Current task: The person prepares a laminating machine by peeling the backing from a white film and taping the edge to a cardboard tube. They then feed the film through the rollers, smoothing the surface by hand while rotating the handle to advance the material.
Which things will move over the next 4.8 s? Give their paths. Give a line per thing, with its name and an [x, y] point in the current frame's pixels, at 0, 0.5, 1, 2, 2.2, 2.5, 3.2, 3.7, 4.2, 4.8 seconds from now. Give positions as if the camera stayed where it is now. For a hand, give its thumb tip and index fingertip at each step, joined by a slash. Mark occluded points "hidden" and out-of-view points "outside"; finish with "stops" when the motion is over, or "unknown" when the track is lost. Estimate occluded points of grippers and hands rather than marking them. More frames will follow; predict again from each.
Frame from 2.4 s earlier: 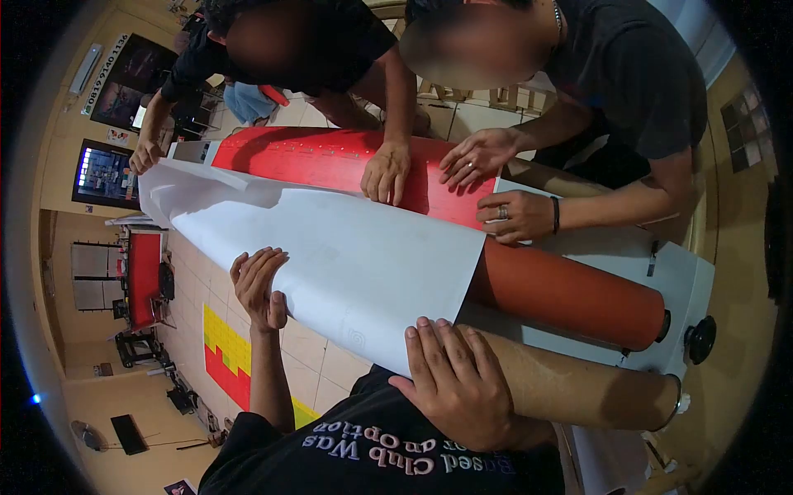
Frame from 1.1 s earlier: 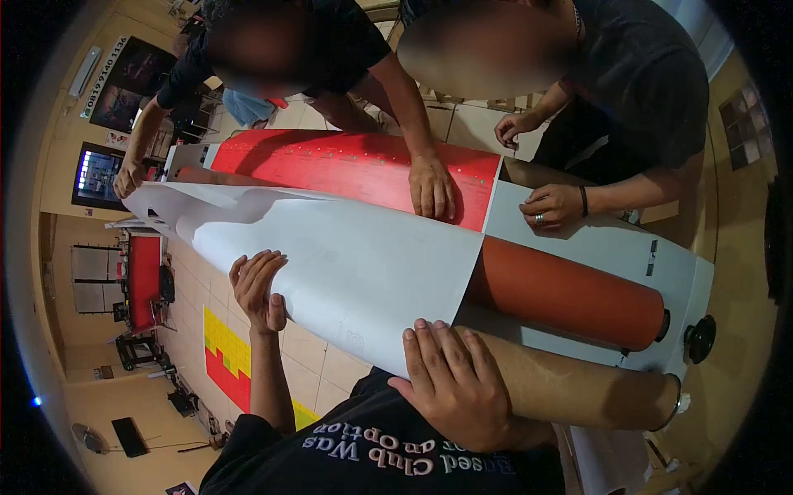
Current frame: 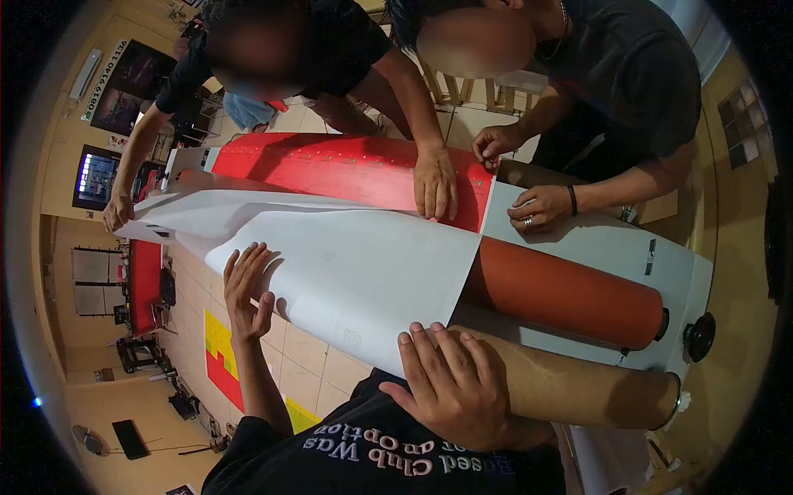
white film sheet: [335, 265] [332, 267] [329, 271] [215, 256] [209, 260] [205, 254] [250, 240] [240, 237] [227, 228] [221, 224]
left hand: [274, 290]/[267, 252] [277, 291]/[272, 259] [270, 286]/[266, 258] [206, 254]/[191, 237] [199, 256]/[187, 240] [202, 257]/[189, 241] [172, 213]/[165, 215] stops
right hand: [388, 388]/[408, 344] [387, 389]/[407, 344] [389, 389]/[406, 345] [224, 241]/[239, 205] [213, 237]/[238, 203] [207, 250]/[236, 227] [210, 252]/[232, 232] [272, 269]/[308, 259] [284, 257]/[314, 248] [287, 258]/[310, 249]

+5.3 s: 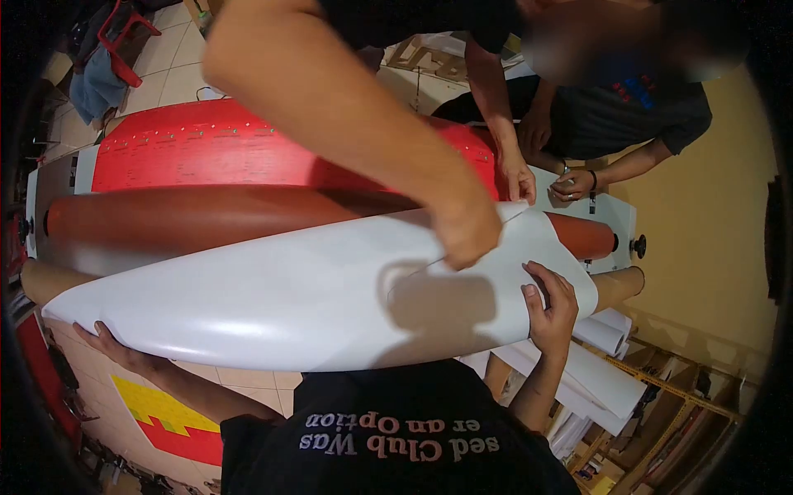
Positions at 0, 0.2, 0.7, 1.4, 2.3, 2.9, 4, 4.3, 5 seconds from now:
white film sheet: [341, 297] [335, 311] [337, 313] [358, 301] [392, 335] [393, 310] [393, 312] [401, 312] [394, 317]
left hand: [104, 329]/[82, 313] [96, 329]/[81, 313] [95, 331]/[77, 321] [113, 367]/[98, 352] [111, 353]/[96, 333] [108, 349]/[97, 330] [104, 342]/[95, 328] [107, 335]/[96, 314] [104, 338]/[95, 316]
right hand: [526, 286]/[533, 268] [527, 287]/[533, 268] [537, 302]/[543, 285] [562, 332]/[571, 314] [568, 339]/[579, 322] [569, 319]/[580, 298] [568, 315]/[584, 295] [565, 321]/[589, 290] [482, 349]/[503, 306]

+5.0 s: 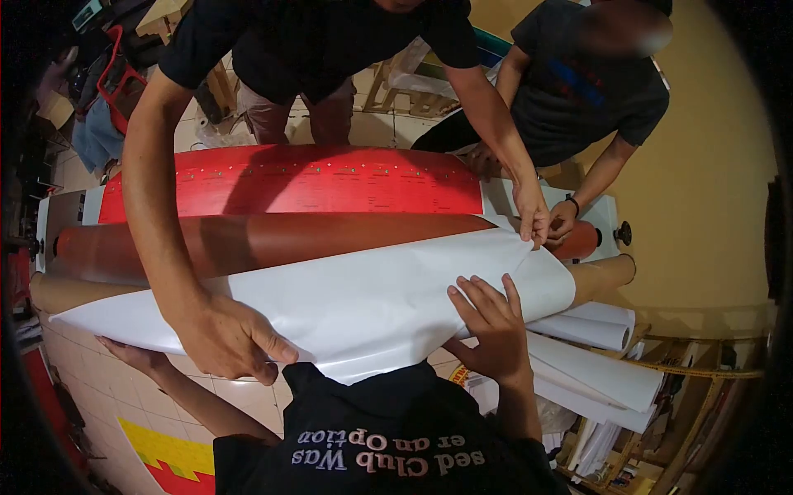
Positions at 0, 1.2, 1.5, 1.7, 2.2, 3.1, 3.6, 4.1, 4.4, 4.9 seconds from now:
white film sheet: [347, 309] [352, 325] [355, 322] [353, 321] [359, 324] [350, 293] [290, 312] [302, 310] [348, 285] [368, 300]
left hand: [103, 333]/[97, 318] [99, 331]/[100, 312] [102, 332]/[101, 315] [104, 330]/[100, 317] [99, 337]/[98, 315] [104, 325]/[97, 315] [121, 334]/[103, 338] [126, 332]/[107, 336] [127, 335]/[107, 318] [310, 360]/[293, 345]
right hand: [439, 337]/[452, 291] [505, 287]/[512, 254] [508, 304]/[513, 271] [511, 315]/[519, 284] [534, 311]/[536, 282] [601, 326]/[608, 311] [537, 359]/[551, 345] [511, 420]/[511, 414] [574, 355]/[580, 345] [601, 298]/[604, 286]

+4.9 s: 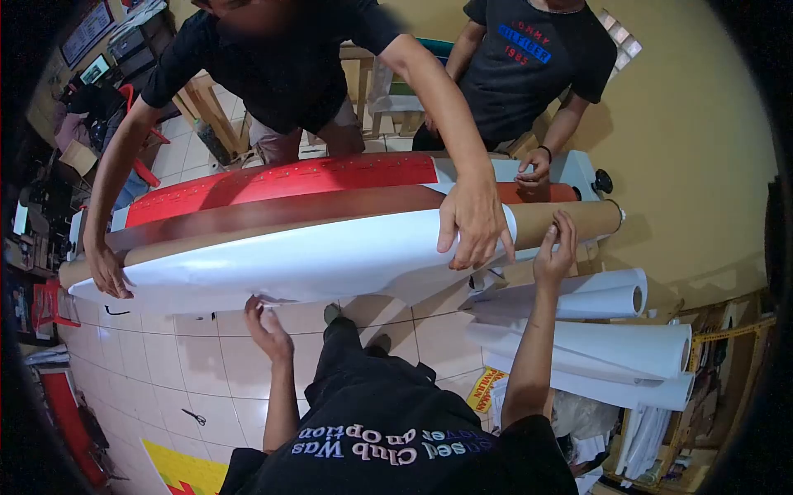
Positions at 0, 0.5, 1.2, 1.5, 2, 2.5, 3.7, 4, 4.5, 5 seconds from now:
white film sheet: [316, 262] [289, 270] [262, 278] [261, 278] [306, 269] [307, 265] [302, 299] [304, 290] [304, 302] [310, 292]
left hand: [265, 313]/[252, 299] [255, 300]/[230, 292] [247, 295]/[250, 290] [243, 296]/[244, 290] [239, 299]/[234, 291] [177, 282]/[157, 270] [131, 277]/[122, 289] [131, 269]/[120, 277] [130, 277]/[122, 288] [131, 272]/[122, 279]

